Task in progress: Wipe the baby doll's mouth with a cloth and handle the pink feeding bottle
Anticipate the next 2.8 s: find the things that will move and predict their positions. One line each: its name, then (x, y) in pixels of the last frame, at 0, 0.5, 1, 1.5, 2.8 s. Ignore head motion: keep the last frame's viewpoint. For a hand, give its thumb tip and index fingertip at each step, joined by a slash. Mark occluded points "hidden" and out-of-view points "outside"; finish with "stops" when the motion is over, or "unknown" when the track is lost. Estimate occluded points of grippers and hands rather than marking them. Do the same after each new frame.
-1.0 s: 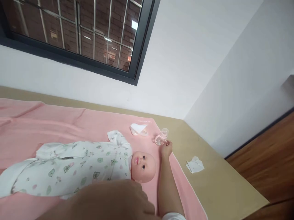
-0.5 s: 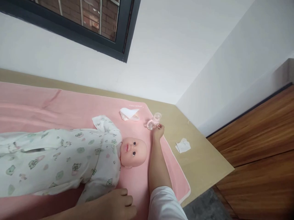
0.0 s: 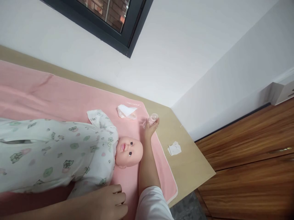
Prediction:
pink feeding bottle: (150, 123) (151, 122) (121, 122) (95, 134) (98, 136)
clear bottle cap: (154, 118) (154, 117) (130, 115) (112, 124) (114, 129)
left hand: (125, 218)/outside (121, 192)/(118, 196) (107, 131)/(106, 108) unknown
right hand: (149, 119)/(158, 117) (149, 117)/(155, 115) (119, 125)/(129, 109) (88, 144)/(106, 111) (100, 146)/(105, 120)

